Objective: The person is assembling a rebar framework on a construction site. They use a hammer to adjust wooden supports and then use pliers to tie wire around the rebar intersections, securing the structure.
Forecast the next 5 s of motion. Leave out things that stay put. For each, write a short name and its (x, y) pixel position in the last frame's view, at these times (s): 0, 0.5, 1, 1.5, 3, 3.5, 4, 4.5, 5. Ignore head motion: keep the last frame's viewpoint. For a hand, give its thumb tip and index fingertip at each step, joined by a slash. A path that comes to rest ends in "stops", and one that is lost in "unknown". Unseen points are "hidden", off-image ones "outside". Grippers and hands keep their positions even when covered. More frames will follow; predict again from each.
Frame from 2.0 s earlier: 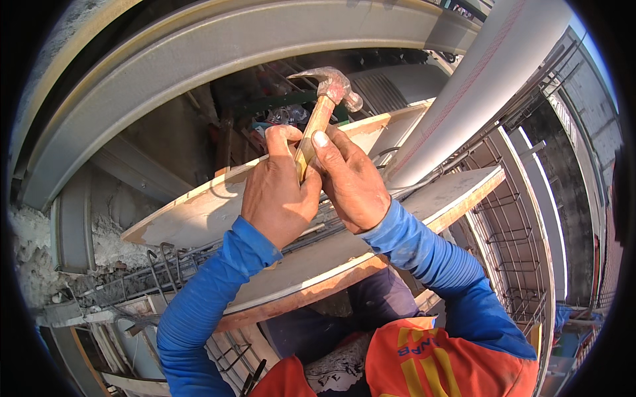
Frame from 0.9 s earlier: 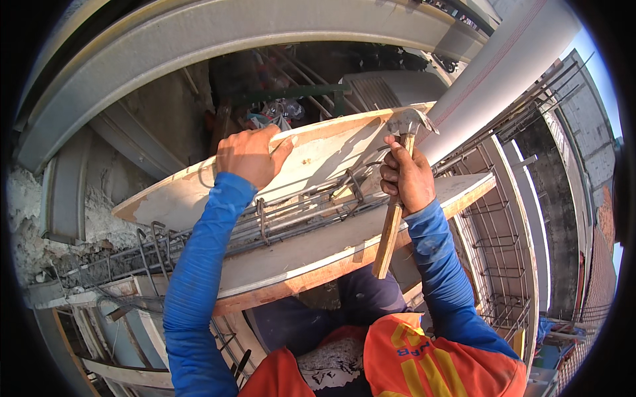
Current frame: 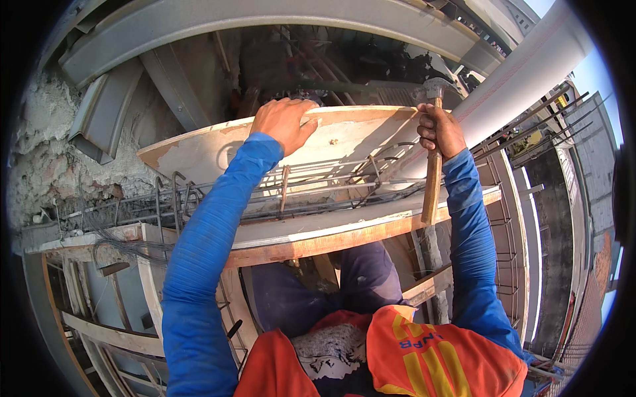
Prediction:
claw hammer with wooden handle: (435, 147) (367, 179) (150, 328) (172, 336) (163, 336) stops
length of thin tie wire: hidden hidden hidden hidden hidden (179, 313) (282, 198) (336, 180) (348, 170)
left hand: (313, 122)/(309, 106) (358, 207)/(344, 196) (168, 363)/(152, 353) (197, 362)/(176, 354) (122, 228)/(117, 243) (72, 240)/(127, 228) (169, 128)/(180, 135) (228, 106)/(229, 119) (269, 85)/(287, 105)
right hand: (427, 106)/(418, 110) (388, 134)/(355, 132) (183, 240)/(184, 228) (167, 242)/(169, 224) (600, 123)/(582, 111) (104, 185)/(145, 244) (314, 233)/(300, 225) (394, 217)/(366, 225) (381, 197)/(365, 196)

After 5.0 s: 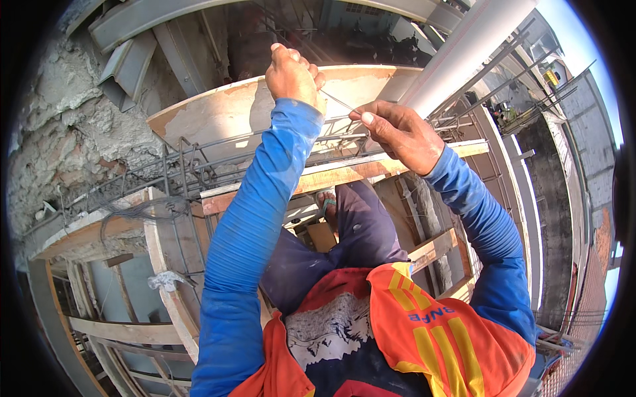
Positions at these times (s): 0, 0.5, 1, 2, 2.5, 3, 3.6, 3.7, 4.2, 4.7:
length of thin tie wire: (340, 102) (393, 40) (400, 59) (417, 88) (414, 113) (400, 113) (398, 117) (398, 117) (405, 122) (407, 131)
plywood formwork panel with timber edge: (348, 171) (348, 171) (348, 171) (342, 158) (335, 163) (334, 157) (327, 156) (327, 155) (340, 174) (349, 177)
left hand: (271, 44)/(287, 57) (360, 34)/(363, 44) (379, 65)/(381, 71) (408, 161)/(403, 118) (389, 154)/(395, 129) (386, 152)/(407, 125) (386, 151)/(403, 130) (386, 151)/(403, 129) (392, 153)/(407, 131) (401, 180)/(412, 162)
right hand: (369, 119)/(357, 126) (432, 53)/(418, 44) (420, 54)/(417, 48) (434, 103)/(431, 109) (426, 135)/(419, 141) (406, 159)/(408, 155) (403, 162)/(405, 156) (403, 162)/(405, 156) (406, 167)/(406, 161) (405, 170)/(405, 166)

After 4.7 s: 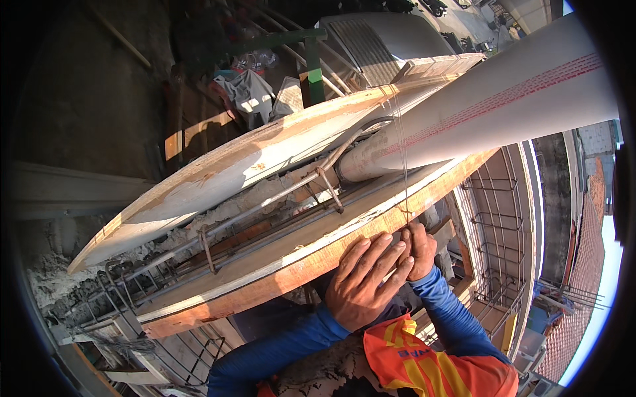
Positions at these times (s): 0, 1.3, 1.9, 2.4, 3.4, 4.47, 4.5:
length of thin tie wire: (403, 164) (423, 146) (397, 154) (404, 158) (407, 144) (411, 168) (410, 167)
plywood formwork panel with timber edge: (323, 246) (265, 269) (315, 255) (309, 256) (328, 253) stops
left hand: (395, 276)/(413, 257) (414, 225)/(413, 191) (390, 229)/(404, 197) (389, 222)/(404, 194) (404, 165)/(391, 144) (400, 115)/(386, 84) (400, 115)/(386, 83)
right hand: (401, 232)/(401, 225) (416, 215)/(422, 197) (401, 228)/(404, 219) (415, 235)/(415, 224) (420, 230)/(420, 220) (414, 229)/(418, 223) (413, 225)/(417, 219)

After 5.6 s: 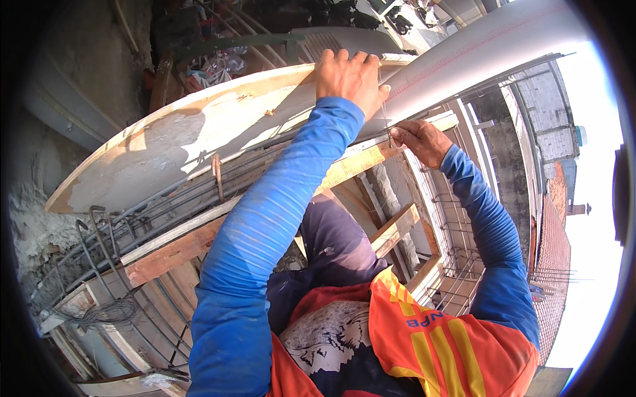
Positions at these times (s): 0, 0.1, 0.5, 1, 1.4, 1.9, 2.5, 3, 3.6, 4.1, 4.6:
length of thin tie wire: (387, 121) (387, 122) (384, 110) (382, 119) (376, 132) (383, 133) (361, 139) (384, 131) (375, 133) (379, 136) (374, 130)
left hand: (384, 88)/(371, 63) (386, 89)/(372, 63) (382, 81)/(370, 59) (365, 113)/(361, 96) (374, 152)/(369, 141) (376, 135)/(372, 128) (363, 158)/(356, 148) (392, 161)/(384, 141) (375, 143)/(365, 115) (371, 146)/(370, 122) (372, 141)/(368, 130)
right hand: (395, 132)/(398, 141) (398, 141)/(393, 150) (388, 145)/(395, 144) (387, 166)/(391, 163) (379, 128)/(386, 120) (392, 141)/(389, 144) (372, 136)/(373, 128) (380, 124)/(381, 103) (383, 141)/(383, 116) (397, 152)/(396, 140) (380, 117)/(384, 110)

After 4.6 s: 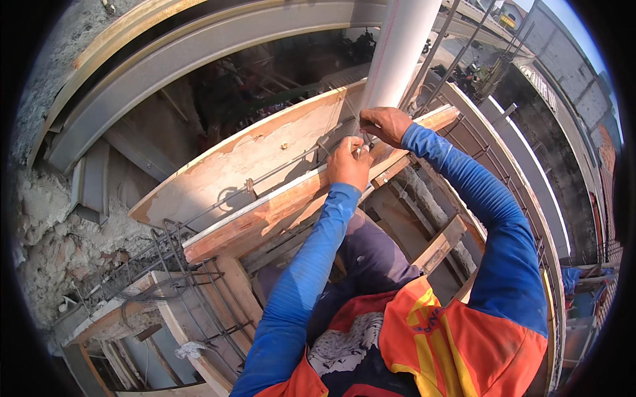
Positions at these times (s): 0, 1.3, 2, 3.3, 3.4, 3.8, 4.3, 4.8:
length of thin tie wire: (364, 141) (382, 126) hidden (329, 143) stops
plywood formwork panel with timber edge: (313, 189) (313, 189) (313, 189) (313, 189) (313, 189) (313, 189) (291, 180) (297, 174)
left hand: (364, 149)/(359, 142) (367, 143)/(364, 130) (382, 142)/(377, 107) (327, 165)/(323, 157) (323, 166)/(319, 158) (326, 163)/(321, 159) (336, 165)/(325, 160) (336, 173)/(324, 168)
right hand: (365, 129)/(368, 123) (373, 128)/(376, 119) (384, 130)/(385, 117) (389, 146)/(384, 137) (392, 147)/(386, 138) (390, 138)/(388, 137) (381, 136)/(382, 127) (380, 121)/(384, 113)

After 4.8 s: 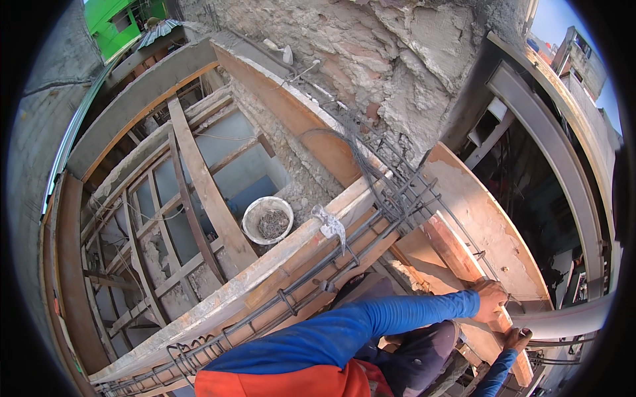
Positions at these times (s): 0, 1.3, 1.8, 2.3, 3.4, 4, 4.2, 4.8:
plywood formwork panel with timber edge: (475, 281) (467, 284) (471, 282) (472, 283) (484, 299) (483, 297) (477, 293) (472, 298)
left hand: (495, 315)/(497, 305) (495, 324)/(500, 312) (497, 324)/(499, 314) (494, 321)/(498, 308) (471, 298)/(483, 275) (473, 297)/(487, 275) (479, 271)/(491, 250) (356, 196)/(359, 186)
right hand: (517, 328)/(523, 329) (516, 343)/(525, 342) unknown

